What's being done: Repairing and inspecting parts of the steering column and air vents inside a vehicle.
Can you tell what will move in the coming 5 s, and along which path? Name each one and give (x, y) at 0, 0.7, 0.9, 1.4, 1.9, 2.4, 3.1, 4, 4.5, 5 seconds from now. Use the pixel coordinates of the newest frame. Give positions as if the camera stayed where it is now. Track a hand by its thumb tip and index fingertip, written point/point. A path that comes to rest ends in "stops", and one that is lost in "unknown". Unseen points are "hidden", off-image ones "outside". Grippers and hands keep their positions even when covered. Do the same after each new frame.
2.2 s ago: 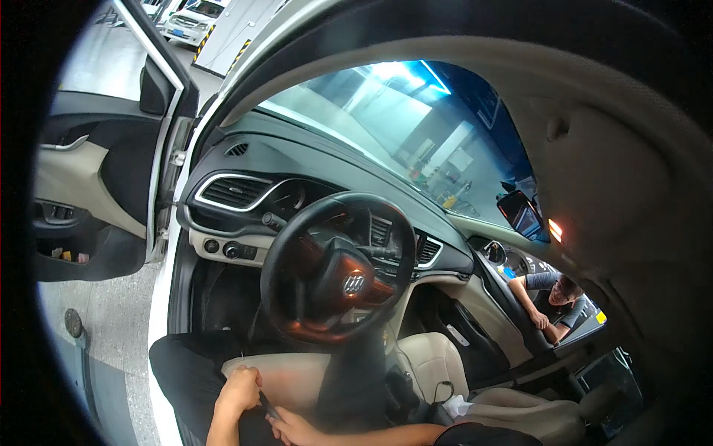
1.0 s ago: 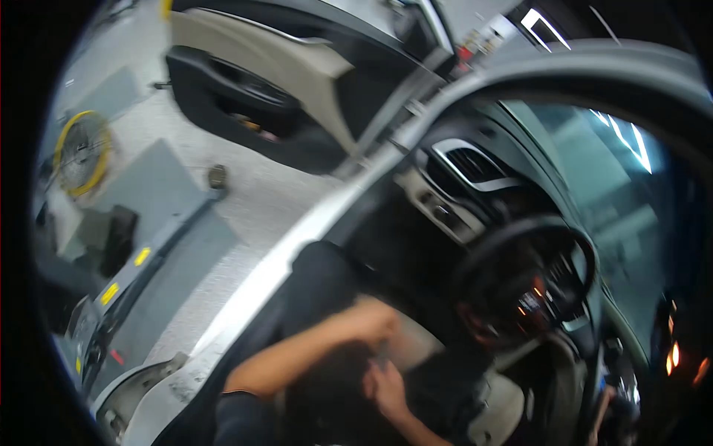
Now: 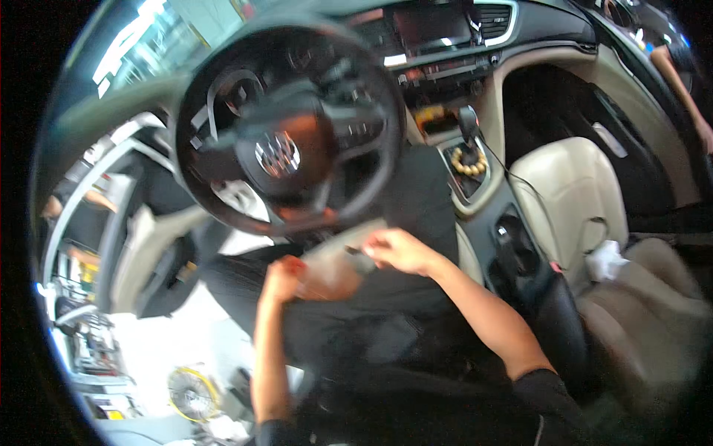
flat dark grey trim pry tool: (359, 251) (354, 231) (363, 247) (347, 232) (359, 219) (371, 235) (366, 258) (378, 238) (371, 236) (386, 241)
left hand: (299, 271)/(300, 267) (271, 264)/(260, 258) (265, 283)/(244, 280) (260, 272)/(246, 267) (263, 270)/(254, 266) (257, 279)/(249, 276) (256, 278)/(249, 274) unknown
right hand: (367, 253)/(367, 256) (350, 234)/(349, 228) (367, 257)/(361, 247) (370, 243)/(362, 237) (383, 237)/(372, 218) (366, 241)/(360, 236) (371, 248)/(359, 242) (363, 247)/(365, 239) (364, 243)/(359, 236) (363, 248)/(356, 240)

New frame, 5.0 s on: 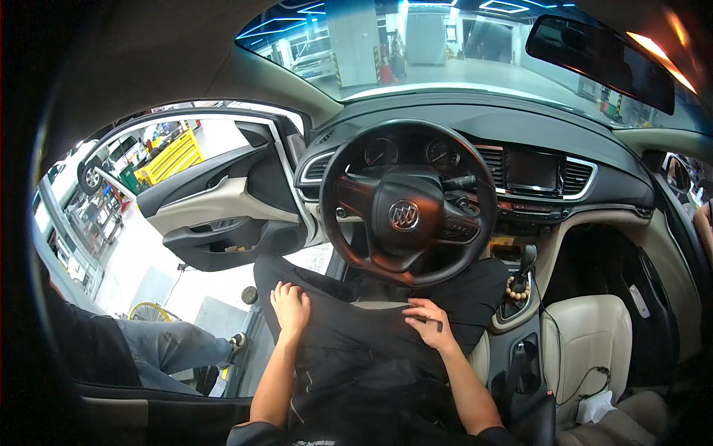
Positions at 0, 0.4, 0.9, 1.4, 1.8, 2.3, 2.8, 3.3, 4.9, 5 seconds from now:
flat dark grey trim pry tool: (429, 322) (419, 303) (409, 345) (396, 311) (427, 338) (411, 330) (415, 306) (414, 312) (391, 306) (383, 307)
left hand: (303, 296)/(298, 291) (303, 297)/(299, 292) (304, 298)/(298, 293) (302, 297)/(296, 292) (306, 297)/(301, 292) (306, 297)/(301, 291) (252, 243)/(243, 241) (250, 231)/(232, 225) (334, 297)/(335, 285) (355, 306)/(354, 282)
right hand: (408, 320)/(407, 312) (403, 322)/(405, 312) (405, 333)/(396, 332) (404, 319)/(404, 323) (410, 325)/(409, 317) (412, 325)/(404, 317) (409, 318)/(408, 314) (408, 320)/(411, 315) (395, 321)/(395, 329) (392, 327)/(393, 335)

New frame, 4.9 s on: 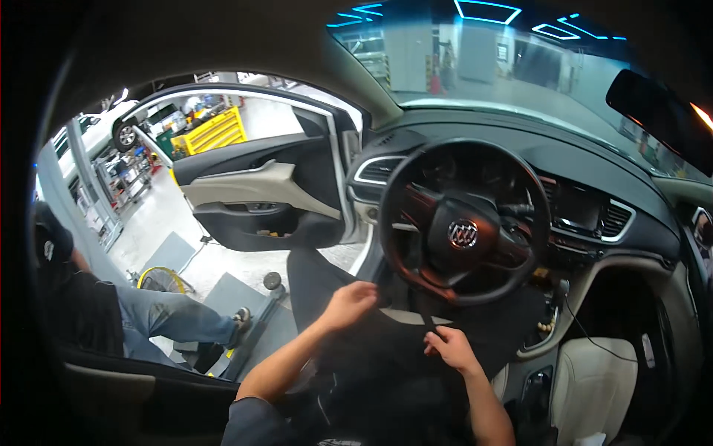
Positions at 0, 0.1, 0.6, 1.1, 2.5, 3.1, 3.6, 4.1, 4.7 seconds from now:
flat dark grey trim pry tool: (427, 319) (419, 319) (422, 330) (402, 323) (422, 355) hidden hidden hidden hidden
left hand: (371, 300)/(374, 288) (394, 314)/(397, 289) (402, 317)/(407, 310) (390, 308)/(387, 317) (401, 378)/(407, 375) (413, 324)/(411, 326) (406, 319)/(402, 316) (403, 314)/(397, 315) (407, 321)/(399, 321)
right hand: (428, 334)/(426, 341) (425, 340)/(422, 347) (439, 334)/(434, 354) (419, 325)/(416, 346) (429, 324)/(430, 339) (483, 360)/(473, 367) (466, 365)/(456, 371) (469, 368)/(462, 374) (471, 368)/(463, 372)

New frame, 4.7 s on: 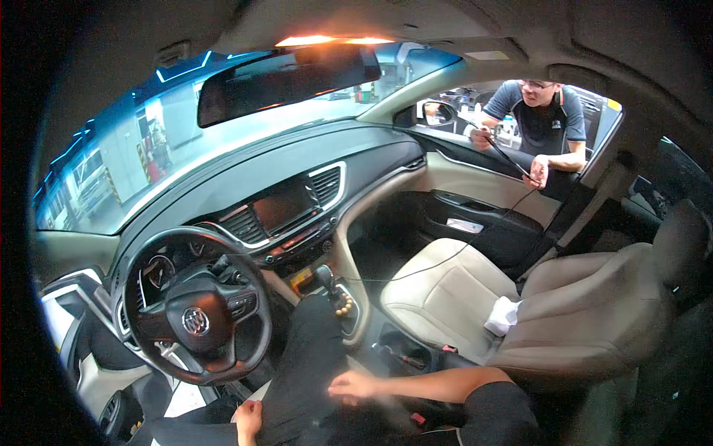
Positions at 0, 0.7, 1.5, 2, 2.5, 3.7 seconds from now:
left hand: (257, 402)/(255, 407) (257, 403)/(256, 408) (263, 401)/(261, 407) (263, 402)/(261, 407) (262, 402)/(261, 408) (316, 414)/(316, 409)
right hand: (328, 388)/(331, 395) (330, 390)/(332, 396) (338, 385)/(338, 392) (339, 368)/(338, 386) (337, 372)/(338, 394) (301, 289)/(306, 286)

